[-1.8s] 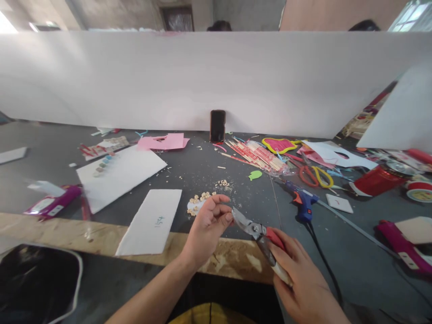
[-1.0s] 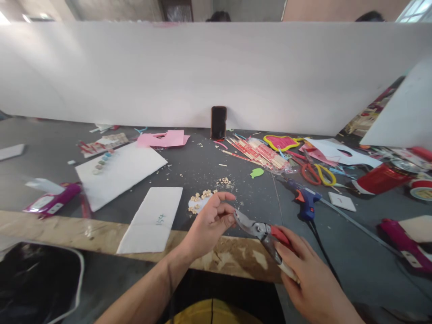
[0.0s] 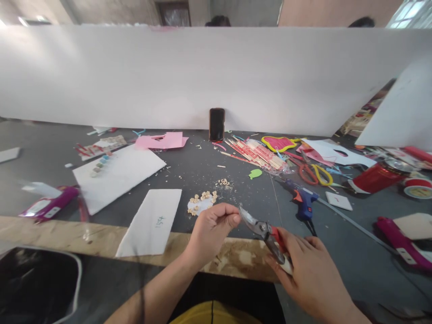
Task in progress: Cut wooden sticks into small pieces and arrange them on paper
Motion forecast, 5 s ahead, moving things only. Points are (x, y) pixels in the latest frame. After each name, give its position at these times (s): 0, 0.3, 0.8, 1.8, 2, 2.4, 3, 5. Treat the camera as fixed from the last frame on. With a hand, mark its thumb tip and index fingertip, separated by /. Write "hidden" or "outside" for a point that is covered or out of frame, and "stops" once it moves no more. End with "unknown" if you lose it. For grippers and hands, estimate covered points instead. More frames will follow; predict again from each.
pruning shears with red and cream handles: (266, 234) (266, 233) (268, 233) (275, 223) (270, 208) (257, 225) (256, 236) (287, 228)
left hand: (241, 214)/(241, 219) (241, 213)/(240, 222) (242, 213)/(241, 223) (255, 223)/(249, 217) (271, 234)/(270, 226) (267, 232)/(268, 233) (273, 253)/(283, 262) (210, 221)/(208, 223)
right hand: (272, 253)/(275, 231) (273, 251)/(274, 234) (280, 249)/(272, 222) (277, 236)/(288, 248) (271, 217)/(275, 234) (260, 217)/(264, 238) (255, 226)/(260, 252) (301, 259)/(278, 252)

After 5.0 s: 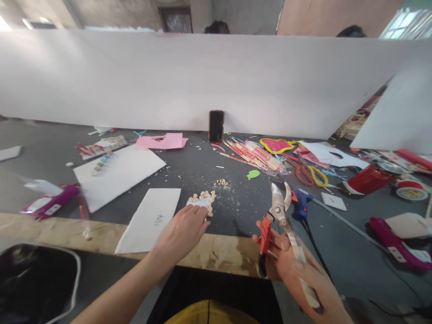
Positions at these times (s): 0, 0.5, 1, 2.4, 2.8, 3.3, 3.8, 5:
pruning shears with red and cream handles: (281, 225) (269, 229) (258, 242) (264, 236) (268, 234) (267, 234) (269, 236) (278, 233)
small wooden piece: hidden (209, 215) (224, 209) (237, 210) (238, 210) (241, 211) (241, 212) (242, 214)
left hand: (207, 219)/(206, 222) (205, 216)/(207, 222) (224, 209)/(223, 209) (236, 211)/(238, 213) (237, 210)/(238, 214) (240, 212)/(239, 217) (238, 213)/(239, 219) (244, 215)/(246, 219)
right hand: (293, 253)/(272, 249) (271, 261)/(264, 250) (262, 271)/(251, 247) (267, 255)/(270, 228) (267, 251)/(277, 241) (270, 249)/(266, 225) (275, 246)/(282, 255) (276, 251)/(266, 233)

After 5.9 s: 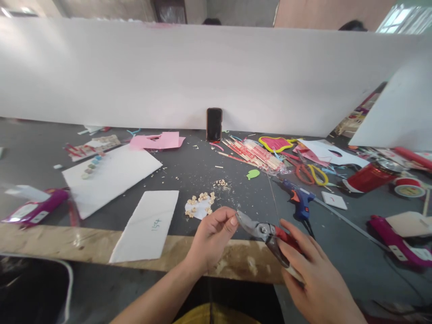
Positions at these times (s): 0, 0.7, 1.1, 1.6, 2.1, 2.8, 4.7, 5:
pruning shears with red and cream handles: (273, 238) (274, 243) (275, 240) (273, 240) (276, 241) (294, 216) (255, 190) (255, 190)
scissors with red and yellow handles: (306, 168) (306, 168) (306, 168) (306, 168) (306, 168) (306, 168) hidden (322, 188)
small wooden piece: (236, 215) (240, 223) (243, 221) (244, 222) (247, 223) (249, 225) (232, 232) (233, 240)
left hand: (238, 216)/(239, 229) (242, 222)/(245, 236) (243, 221)/(241, 236) (245, 220)/(243, 235) (246, 221)/(244, 236) (248, 225)/(250, 233) (233, 229)/(232, 239) (235, 239)/(232, 250)
right hand: (290, 263)/(275, 244) (275, 263)/(275, 231) (278, 258)/(278, 230) (285, 254)/(279, 248) (288, 256)/(282, 251) (301, 245)/(294, 229) unknown

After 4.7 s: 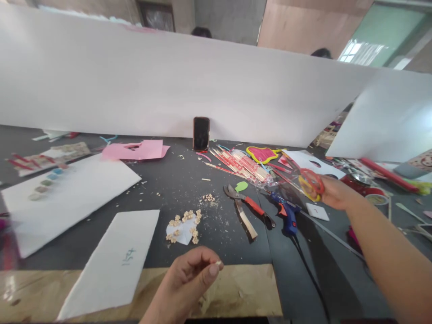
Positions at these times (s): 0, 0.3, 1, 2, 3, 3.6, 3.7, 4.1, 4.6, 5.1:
scissors with red and yellow handles: hidden (307, 200) (340, 199) (335, 200) (233, 297) (243, 292) (249, 287) (238, 287) (238, 294) (236, 292)
small wooden piece: (219, 264) (221, 275) (218, 285) (218, 274) (209, 277) (217, 269) (214, 266) (212, 270) (211, 276) (209, 275)
left hand: (220, 261)/(219, 272) (223, 275)/(220, 286) (220, 284)/(218, 295) (219, 276)/(218, 284) (211, 274)/(218, 281) (211, 269)/(216, 275) (212, 267)/(216, 276) (209, 268)/(216, 273) (212, 274)/(220, 283) (210, 273)/(217, 282)

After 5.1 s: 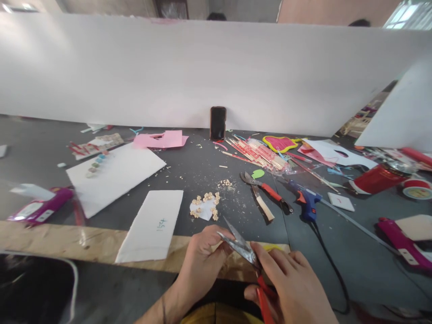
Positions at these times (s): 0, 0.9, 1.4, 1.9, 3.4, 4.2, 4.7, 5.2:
scissors with red and yellow handles: (255, 259) (259, 257) (259, 259) (270, 255) (273, 254) (316, 254) (309, 256) (303, 258)
small wooden piece: (231, 243) (232, 239) (233, 239) (237, 237) (236, 234) hidden hidden hidden
left hand: (232, 241)/(238, 250) (234, 237)/(236, 240) (234, 237)/(237, 241) (237, 236)/(237, 244) (237, 235)/(237, 239) (220, 180)/(223, 182) (229, 182)/(230, 186) (229, 178)/(229, 181)
right hand: (253, 282)/(252, 247) (257, 282)/(255, 245) (258, 284)/(254, 246) (263, 268)/(263, 239) (268, 268)/(265, 239) (298, 252)/(298, 236) unknown

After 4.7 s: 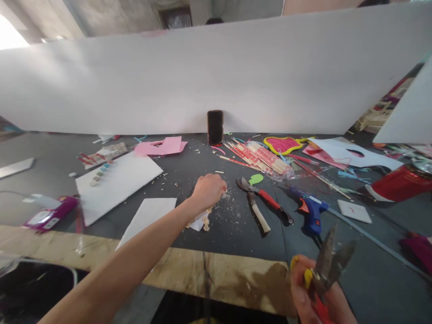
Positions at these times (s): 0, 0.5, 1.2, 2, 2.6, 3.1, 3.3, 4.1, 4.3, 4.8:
scissors with red and yellow handles: (307, 282) (300, 283) (247, 262) (242, 275) (246, 267) (246, 272) (246, 272) (285, 272) (286, 270) (280, 271)
small wooden piece: hidden (220, 186) (214, 238) (208, 244) (212, 245) (213, 247) (213, 247) hidden hidden hidden
left hand: (223, 189)/(225, 192) (219, 186)/(221, 188) (217, 238)/(209, 212) (213, 243)/(200, 222) (214, 244)/(202, 220) (218, 248)/(205, 224) (221, 247)/(206, 227) (212, 187)/(219, 189) (216, 189)/(221, 192) (218, 191)/(220, 195)

